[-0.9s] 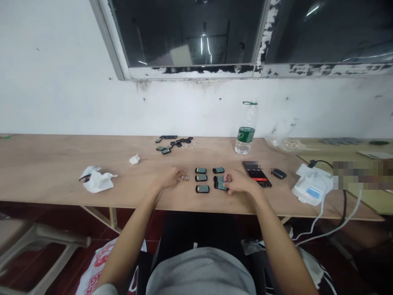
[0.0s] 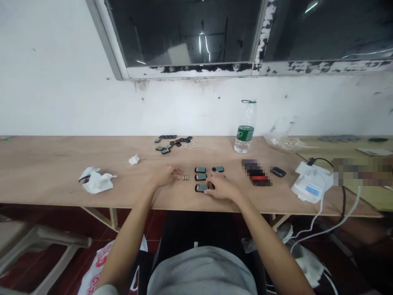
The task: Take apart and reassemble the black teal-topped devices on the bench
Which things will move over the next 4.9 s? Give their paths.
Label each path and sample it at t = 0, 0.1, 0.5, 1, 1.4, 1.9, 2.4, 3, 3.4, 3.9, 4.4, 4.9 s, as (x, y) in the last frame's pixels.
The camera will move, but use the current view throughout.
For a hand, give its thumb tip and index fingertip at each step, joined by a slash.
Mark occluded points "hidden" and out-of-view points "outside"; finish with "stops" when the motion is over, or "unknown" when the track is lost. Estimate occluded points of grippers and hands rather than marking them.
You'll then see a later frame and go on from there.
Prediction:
black teal-topped device: (201, 188) (201, 188) (202, 177) (203, 174) (204, 174) (203, 177) (202, 190) stops
left hand: (179, 177)/(183, 174) (179, 176)/(184, 174) (194, 177)/(199, 174) (193, 174)/(203, 171) (192, 173)/(203, 171) (187, 165)/(192, 165) (181, 176)/(183, 169) (183, 176)/(185, 173) (181, 179)/(183, 173) (182, 176)/(184, 174) (192, 174)/(196, 174) (194, 175)/(202, 170)
right hand: (205, 193)/(207, 189) (205, 193)/(207, 187) (203, 178)/(204, 175) (203, 176)/(203, 172) (204, 173)/(205, 171) (204, 178)/(205, 175) (204, 187)/(202, 187) (206, 179)/(200, 179) (206, 181)/(202, 179) (204, 179)/(198, 179) (205, 178)/(202, 174) (203, 173)/(201, 170)

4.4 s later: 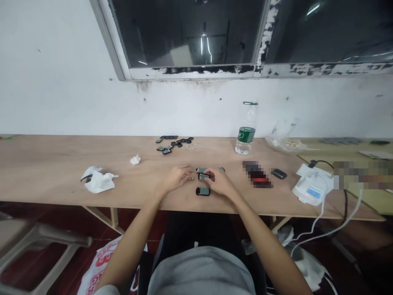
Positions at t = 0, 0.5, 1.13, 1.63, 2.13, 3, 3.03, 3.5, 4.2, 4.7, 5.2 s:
left hand: (193, 174)/(197, 174) (196, 175)/(204, 171) (196, 174)/(205, 170) (185, 165)/(190, 164) unknown
right hand: (206, 178)/(203, 174) (205, 174)/(202, 171) (205, 172)/(204, 169) (205, 178)/(204, 175) (206, 181)/(204, 181) (203, 171)/(204, 171) (203, 172)/(204, 171) (203, 172)/(204, 170) (207, 172)/(207, 169) (203, 172)/(201, 169) (204, 170)/(203, 168)

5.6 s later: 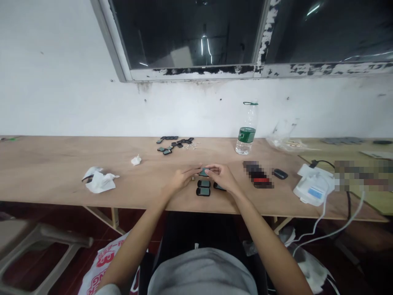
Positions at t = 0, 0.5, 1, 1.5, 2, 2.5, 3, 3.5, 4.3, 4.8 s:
left hand: (195, 176)/(204, 171) (190, 169)/(194, 169) (177, 177)/(182, 174) (177, 170)/(178, 173) (175, 171)/(179, 173) (178, 172)/(180, 173) (178, 173)/(180, 173) (177, 168)/(179, 171) (179, 179)/(179, 176) (181, 174)/(179, 173)
right hand: (204, 171)/(203, 169) (208, 172)/(208, 170) (216, 168)/(211, 169) (232, 169)/(224, 167) (228, 174)/(220, 167) (224, 171)/(218, 166) (217, 186)/(213, 173) (221, 173)/(215, 169) (227, 172)/(224, 170) (226, 171)/(222, 167)

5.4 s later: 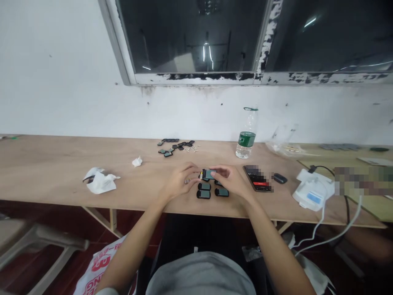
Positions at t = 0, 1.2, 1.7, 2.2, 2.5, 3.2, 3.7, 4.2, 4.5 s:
black teal-topped device: (207, 175) (226, 169) (220, 174) stops
black teal-topped device: (219, 183) (219, 183) (219, 183) (219, 183) (221, 182) (221, 177) (212, 174) (209, 176) (209, 178)
small gold battery: (201, 175) (222, 169) hidden hidden hidden hidden hidden hidden hidden
small gold battery: (184, 181) (184, 181) (184, 181) (184, 181) (184, 181) (182, 180) (198, 175) hidden hidden
left hand: (200, 179)/(203, 172) (195, 172)/(194, 168) (193, 174)/(191, 172) (189, 175)/(187, 172) (187, 179)/(186, 174) (183, 184)/(182, 179) (200, 175)/(201, 173) (205, 177)/(208, 175) (207, 181)/(205, 170)
right hand: (211, 173)/(208, 170) (227, 168)/(230, 167) (225, 175)/(222, 171) (226, 178)/(216, 174) (222, 179)/(221, 180) (222, 177)/(223, 175) (214, 173)/(213, 172) (210, 175)/(209, 174) (210, 178)/(208, 176)

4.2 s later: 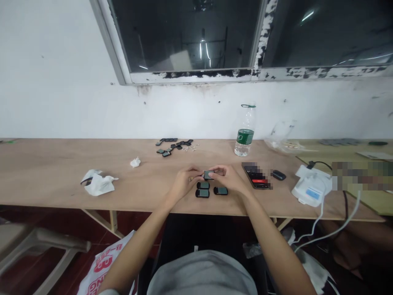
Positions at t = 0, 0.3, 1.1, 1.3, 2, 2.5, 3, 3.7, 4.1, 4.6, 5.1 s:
black teal-topped device: (208, 175) (207, 177) (220, 174) (218, 178) stops
black teal-topped device: (220, 191) (220, 191) (220, 191) (220, 191) (220, 191) (219, 190) (210, 175) (207, 176) (205, 179) (223, 180) (222, 187)
small gold battery: (185, 180) (185, 180) (185, 180) (185, 180) (184, 181) (183, 180) (191, 171) (197, 177) (200, 180) (219, 180) (218, 187)
left hand: (203, 176)/(206, 174) (206, 180)/(203, 169) (192, 171)/(191, 169) (190, 172)/(189, 170) (185, 183)/(184, 178) (184, 182)/(184, 179) (192, 172)/(195, 169) (203, 178)/(205, 174) (204, 184)/(203, 173) (190, 175)/(190, 172) (191, 183)/(189, 178)
right hand: (208, 174)/(207, 173) (208, 177)/(206, 175) (220, 174)/(223, 173) (220, 176)/(221, 176) (223, 190)/(222, 188) (221, 191)/(222, 187) (212, 173)/(213, 172) (206, 173)/(207, 173) (205, 178)/(205, 176) (223, 178)/(226, 178) (222, 186)/(227, 184)

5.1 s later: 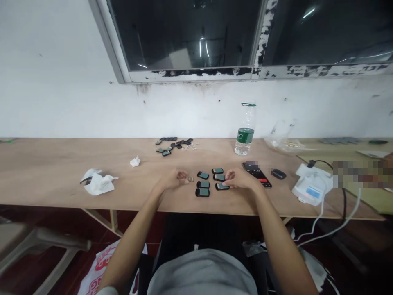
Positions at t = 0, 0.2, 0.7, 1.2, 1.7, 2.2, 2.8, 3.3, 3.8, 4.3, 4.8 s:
black teal-topped device: (203, 193) (203, 193) (203, 193) (203, 193) (203, 193) (203, 193) (203, 193) (203, 193) (202, 193) (204, 189) (207, 173)
black teal-topped device: (203, 184) (203, 184) (203, 185) (204, 181) (204, 175) (205, 177) (206, 180) stops
small gold battery: (187, 179) (187, 179) (184, 179) (186, 175) hidden hidden (202, 180) (200, 182) hidden hidden hidden
small gold battery: (190, 179) (190, 179) (190, 179) (190, 179) (190, 179) (190, 179) (190, 179) (190, 179) (188, 179) (187, 178) (195, 171)
left hand: (191, 183)/(189, 177) (188, 184)/(186, 178) (188, 182)/(185, 178) (189, 177)/(187, 175) (200, 176)/(202, 172) (201, 179)/(201, 176) (196, 178)/(194, 173) unknown
right hand: (222, 185)/(227, 183) (221, 179)/(224, 181) (205, 184)/(208, 186) (205, 182)/(208, 180) (205, 174)/(205, 173) (205, 175)/(204, 174) (207, 178)/(203, 177) (207, 178)/(206, 179) (203, 194)/(203, 191) (206, 191)/(207, 188) (208, 171)/(209, 171)

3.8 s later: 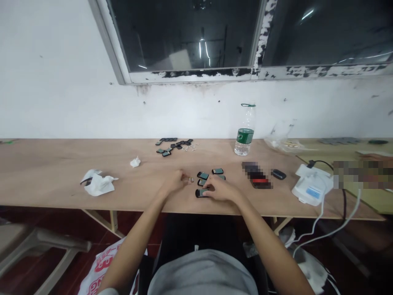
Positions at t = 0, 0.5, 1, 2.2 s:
black teal-topped device: (202, 193) (204, 190) (207, 173) (204, 180)
small gold battery: (189, 179) (187, 179) (195, 172) hidden
left hand: (191, 182)/(189, 179) (189, 178)/(187, 176) (196, 173)/(197, 169) (201, 184)/(201, 178)
right hand: (203, 194)/(203, 192) (206, 191)/(207, 188) (208, 172)/(209, 171) (202, 179)/(203, 178)

